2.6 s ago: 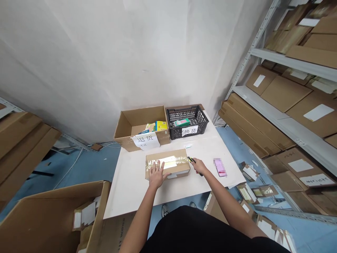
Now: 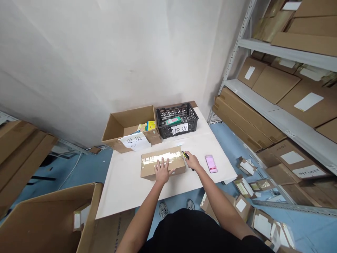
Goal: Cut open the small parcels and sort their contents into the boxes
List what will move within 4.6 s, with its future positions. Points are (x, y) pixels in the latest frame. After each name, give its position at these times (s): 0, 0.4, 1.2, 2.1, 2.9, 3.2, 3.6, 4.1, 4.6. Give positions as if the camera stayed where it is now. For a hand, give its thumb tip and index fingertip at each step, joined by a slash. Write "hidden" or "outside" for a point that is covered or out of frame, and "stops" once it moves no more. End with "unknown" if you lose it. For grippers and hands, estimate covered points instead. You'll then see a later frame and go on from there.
small taped cardboard parcel: (162, 163) (163, 164) (163, 165) (168, 164) (147, 167) (136, 168) (122, 173) (127, 172) (134, 176)
black and yellow utility knife: (189, 160) (185, 157) (188, 160) (182, 162) (161, 173) (147, 172) (128, 180) (142, 175) (125, 157)
right hand: (186, 159)/(185, 153) (185, 163)/(182, 156) (181, 161)/(191, 154) (180, 157)/(180, 157) (160, 166)/(162, 169) (141, 166)/(145, 166) (122, 176)/(129, 177) (138, 175)/(145, 164) (126, 161)/(124, 155)

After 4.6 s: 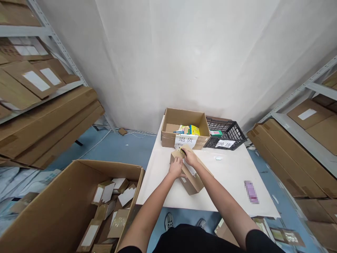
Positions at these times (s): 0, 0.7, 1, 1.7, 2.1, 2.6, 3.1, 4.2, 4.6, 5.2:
small taped cardboard parcel: (187, 173) (189, 169) (190, 169) (194, 170) (196, 170) (195, 170) (195, 169) (205, 170) (211, 174) (213, 177)
black and yellow utility knife: (183, 152) (191, 162) (205, 180) (217, 167) (222, 178) (220, 178) (218, 183) (213, 177) (236, 159) (239, 177)
left hand: (189, 179)/(184, 159) (189, 177)/(183, 159) (188, 176)/(183, 159) (197, 181)/(191, 168) (197, 173)/(195, 163) (195, 174)/(193, 164) (195, 174)/(193, 164) (196, 170)/(189, 163) (215, 183)/(214, 170) (228, 184)/(216, 170)
right hand: (184, 155)/(181, 149) (189, 168)/(188, 162) (209, 189)/(204, 182) (208, 170)/(217, 161) (222, 174)/(225, 169) (219, 178)/(218, 171) (220, 189)/(218, 179) (209, 176)/(218, 169) (235, 160)/(239, 155) (243, 182)/(238, 172)

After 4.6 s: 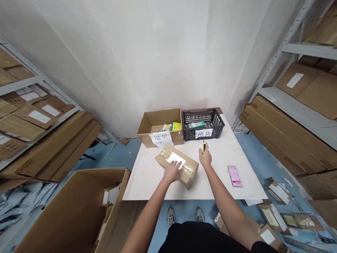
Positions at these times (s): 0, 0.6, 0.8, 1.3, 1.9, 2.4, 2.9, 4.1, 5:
black and yellow utility knife: (204, 148) (207, 165) (203, 161) (205, 165) (217, 186) (212, 169) stops
left hand: (180, 174)/(181, 162) (198, 173)/(187, 162) (196, 173)/(187, 162) (196, 173)/(188, 163) (182, 173)/(177, 163) (174, 166)/(170, 156) (174, 162)/(167, 160) (179, 172)/(179, 173) (176, 188)/(174, 187)
right hand: (200, 149)/(206, 143) (209, 169)/(207, 160) (206, 167)/(203, 160) (207, 171)/(203, 164) (215, 180)/(217, 183) (200, 168)/(207, 163) (187, 157)/(195, 146) (194, 168)/(193, 161) (182, 153)/(180, 145)

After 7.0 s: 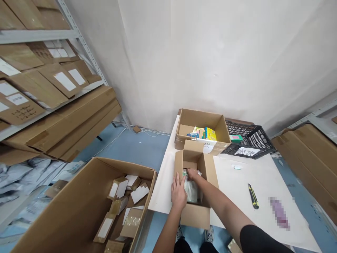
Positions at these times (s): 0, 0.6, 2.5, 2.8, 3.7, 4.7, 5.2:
small taped cardboard parcel: (195, 183) (186, 179) (172, 173) stops
light green booklet: (191, 188) (211, 159) (204, 183) (208, 183) (233, 158) (234, 151) (218, 151)
clear plastic wrap: (192, 187) (233, 170) (234, 191) stops
left hand: (181, 190)/(184, 174) (170, 183)/(172, 166) (211, 186)/(209, 184) (220, 186)/(216, 183) (278, 182)/(263, 163) (301, 189)/(279, 165) (266, 168)/(244, 149)
right hand: (189, 181)/(186, 174) (229, 168)/(227, 164) (223, 200)/(219, 184) (226, 189)/(223, 180) (284, 186)/(275, 169) (291, 188)/(289, 170) (268, 169)/(264, 154)

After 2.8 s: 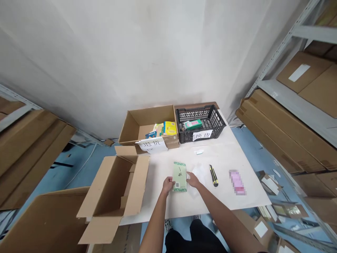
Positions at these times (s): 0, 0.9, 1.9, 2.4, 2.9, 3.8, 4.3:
light green booklet: (180, 176) (184, 149) (182, 143) (172, 146) (167, 132) (162, 124) (162, 124)
left hand: (177, 181)/(174, 179) (192, 174)/(184, 155) (203, 178)/(191, 156) (172, 166)/(162, 148) (144, 133)/(145, 125) (171, 156)/(169, 149) (181, 190)/(178, 184)
right hand: (187, 181)/(185, 172) (196, 176)/(193, 160) (202, 176)/(199, 159) (186, 161)/(187, 145) (164, 135)/(167, 127) (202, 157)/(200, 151) (199, 191)/(196, 185)

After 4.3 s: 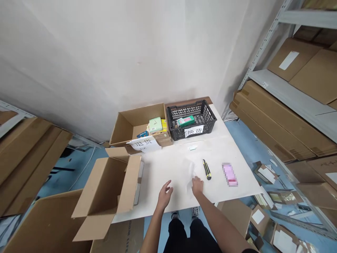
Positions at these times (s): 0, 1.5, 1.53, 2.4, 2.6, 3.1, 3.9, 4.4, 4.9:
small taped cardboard parcel: (110, 191) (120, 189) (121, 188) (322, 240) outside hidden hidden hidden hidden
clear plastic wrap: (190, 176) (113, 204) (113, 204) (314, 244) outside hidden hidden hidden hidden
left hand: (173, 187)/(172, 181) (108, 225)/(110, 221) (108, 225)/(111, 221) (278, 252)/(281, 250) outside (275, 232)/(282, 220) (181, 179)/(181, 169) (210, 169)/(209, 161) (201, 170)/(201, 162)
right hand: (194, 187)/(192, 181) (118, 209)/(116, 199) (119, 212)/(118, 202) outside outside outside/(324, 250) (223, 178)/(230, 170) (231, 170)/(235, 164) (224, 170)/(227, 162)

